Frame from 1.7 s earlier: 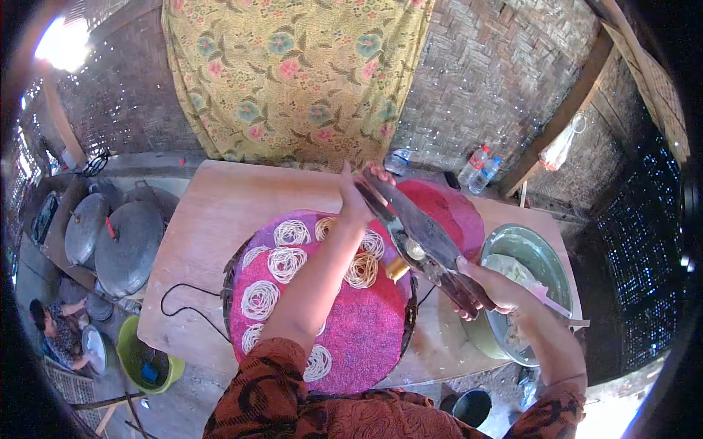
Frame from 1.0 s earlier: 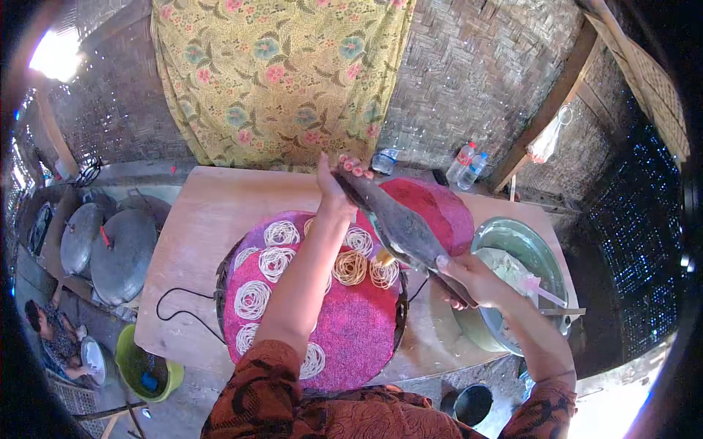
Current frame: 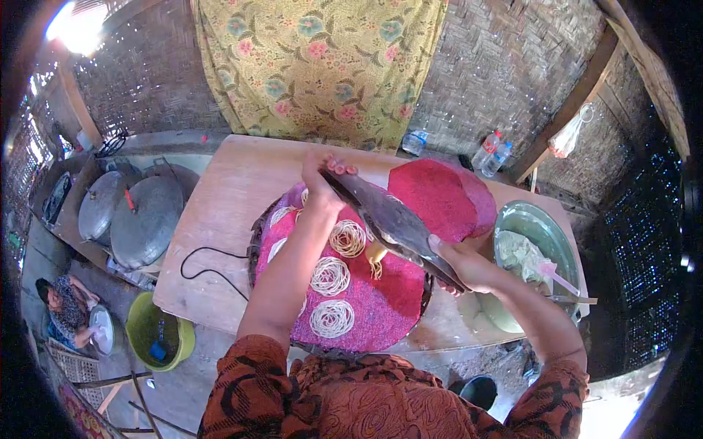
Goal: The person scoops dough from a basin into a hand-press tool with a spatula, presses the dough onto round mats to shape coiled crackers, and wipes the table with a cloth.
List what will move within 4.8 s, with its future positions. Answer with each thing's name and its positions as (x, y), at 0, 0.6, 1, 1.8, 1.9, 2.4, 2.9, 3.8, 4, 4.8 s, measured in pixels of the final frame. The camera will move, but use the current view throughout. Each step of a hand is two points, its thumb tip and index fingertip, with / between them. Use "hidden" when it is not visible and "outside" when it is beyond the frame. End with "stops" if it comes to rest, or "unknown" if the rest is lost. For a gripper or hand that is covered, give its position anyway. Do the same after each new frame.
wooden press handle with white plunger: (395, 223) (388, 228) (373, 229) (328, 353) (327, 395) (570, 323) (587, 228) (362, 337) (479, 328) (573, 225)
wooden press handle with brass barrel: (386, 241) (381, 251) (369, 249) (369, 388) (373, 384) (400, 294) (556, 217) (314, 395) (514, 348) (590, 244)
wooden-handled metal spatula: (573, 300) (573, 300) (573, 300) (573, 300) (573, 300) (573, 300) (573, 300) (559, 293) (537, 317) (611, 254)
left hand: (309, 149)/(327, 159) (291, 150)/(306, 166) (291, 164)/(302, 181) (369, 361)/(379, 334) (368, 369)/(381, 343) (397, 321)/(405, 291) (564, 235)/(562, 198) (378, 290)/(289, 225) (493, 269)/(473, 228) (590, 244)/(594, 229)
right hand: (433, 238)/(435, 277) (437, 247)/(441, 279) (413, 247)/(421, 273) (369, 304)/(363, 295) (349, 379)/(312, 336) (608, 226)/(615, 199) (612, 246)/(602, 240) (567, 307)/(562, 305) (554, 318)/(545, 317) (616, 266)/(617, 261)

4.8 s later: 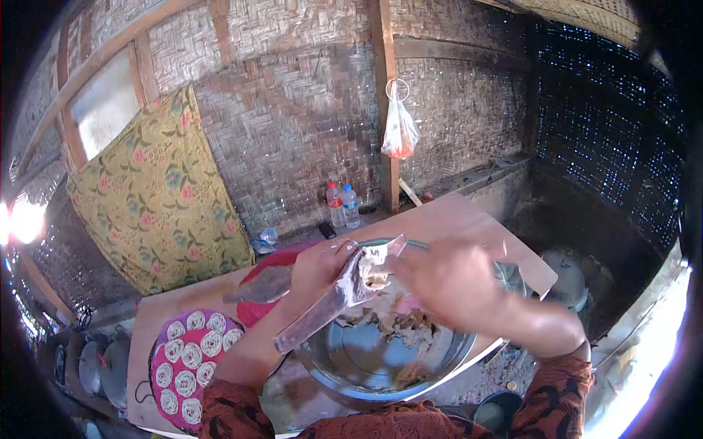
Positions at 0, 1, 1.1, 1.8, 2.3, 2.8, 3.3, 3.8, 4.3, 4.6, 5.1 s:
wooden press handle with white plunger: (267, 286) (237, 269) (234, 267) (209, 286) (296, 333) (175, 360) (237, 386) (174, 362) (167, 366) (162, 364) (179, 367)
wooden press handle with brass barrel: (360, 274) (310, 231) (327, 244) (160, 197) (210, 325) (186, 386) (216, 410) (174, 386) (168, 385) (165, 381) (182, 385)
wooden-handled metal spatula: (398, 269) (380, 280) (403, 262) (442, 334) (454, 324) stops
left hand: (360, 274)/(356, 251) (333, 233)/(317, 215) (332, 243)/(324, 225) (190, 216)/(189, 206) (225, 320)/(216, 313) (199, 405)/(197, 382) (222, 438)/(230, 414) (128, 305)/(149, 301) (135, 322)/(140, 318) (134, 323)/(136, 320) (148, 330)/(152, 329)
right hand: (409, 285)/(413, 273) (410, 308)/(408, 294) (430, 283)/(431, 270) (447, 329)/(449, 322) (311, 345)/(302, 369) (196, 407)/(185, 348) (253, 429)/(268, 415) (194, 384)/(216, 407) (166, 380)/(193, 402) (166, 379)/(194, 404) (182, 383)/(211, 403)

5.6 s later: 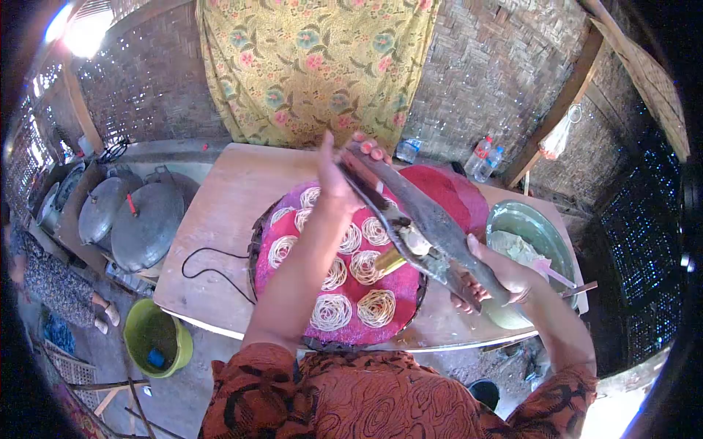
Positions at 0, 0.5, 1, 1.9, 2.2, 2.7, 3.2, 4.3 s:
wooden press handle with white plunger: (435, 225) (443, 228) (442, 233) (412, 200) (237, 157) (158, 261) (331, 361) (456, 189)
wooden press handle with brass barrel: (410, 248) (426, 248) (429, 253) (417, 225) (238, 184) (172, 275) hidden hidden
left hand: (325, 134)/(356, 142) (361, 151)/(376, 158) (354, 160)/(374, 168) (306, 127)/(322, 141) (94, 193)/(119, 188) (123, 347)/(122, 330) (127, 258)/(162, 304) (237, 417)/(234, 409)
right hand: (476, 236)/(449, 284) (473, 241)/(468, 284) (477, 248)/(474, 288) (412, 263)/(411, 244) (468, 222)/(460, 214) (462, 263)/(456, 265) (397, 405)/(362, 347) (449, 212)/(462, 204)

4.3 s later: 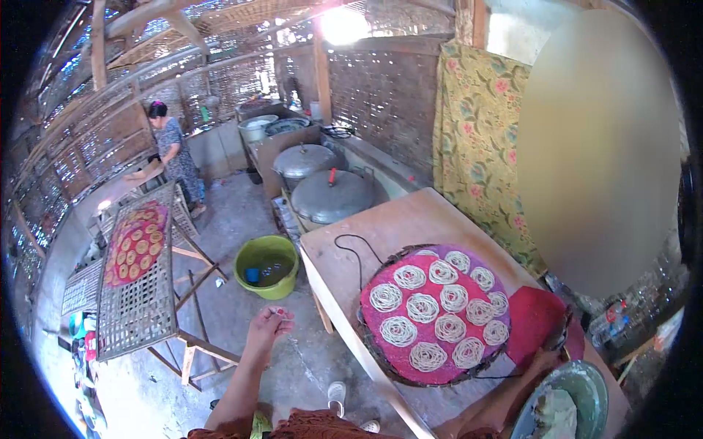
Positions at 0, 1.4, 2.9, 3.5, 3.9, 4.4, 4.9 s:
wooden press handle with white plunger: (564, 329) (556, 343) stops
round woven tray with pink mats of dough coils: (434, 314) (434, 320) (410, 200) (422, 204) stops
left hand: (280, 315)/(284, 312) (340, 224)/(340, 226) (387, 100)/(387, 106) (406, 125)/(403, 127) (385, 97)/(391, 89) (327, 228)/(323, 205) (342, 243)/(342, 227)
right hand: (544, 346)/(559, 347) (510, 372)/(512, 378) (534, 164)/(529, 169) (477, 158)/(478, 171) (427, 134)/(436, 130) (437, 377)/(453, 375) (431, 373)/(449, 378)

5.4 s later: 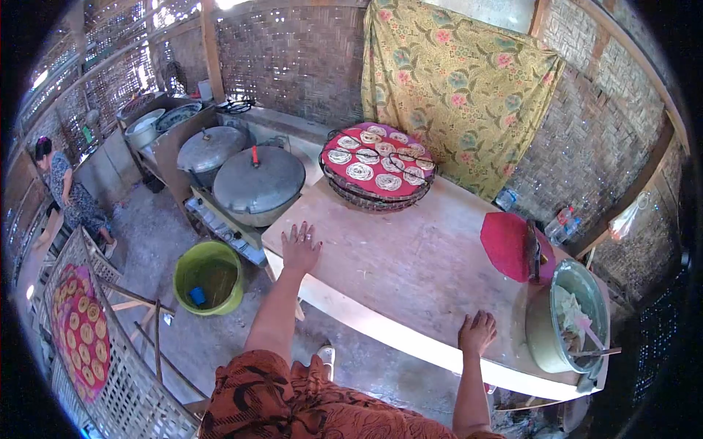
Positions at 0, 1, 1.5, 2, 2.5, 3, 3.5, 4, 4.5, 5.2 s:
left hand: (319, 244)/(310, 226) (265, 395)/(256, 377) (144, 381)/(129, 381) (142, 383)/(129, 384) (142, 383)/(129, 384) (144, 382)/(130, 383) (151, 380)/(133, 377) (144, 375)/(132, 378) stops

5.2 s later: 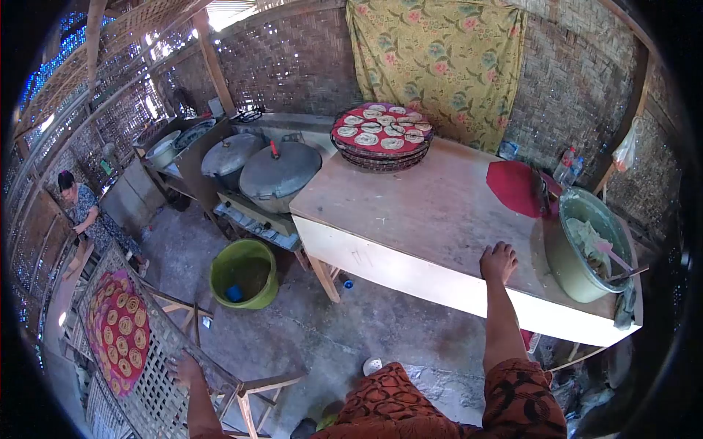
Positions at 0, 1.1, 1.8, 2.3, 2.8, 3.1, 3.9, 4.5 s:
left hand: (184, 352)/(170, 357) (183, 354)/(169, 361) (183, 353)/(169, 358) (182, 352)/(169, 358) (181, 351)/(165, 357) (182, 352)/(168, 357) (362, 211)/(352, 188) (478, 245)/(493, 219)

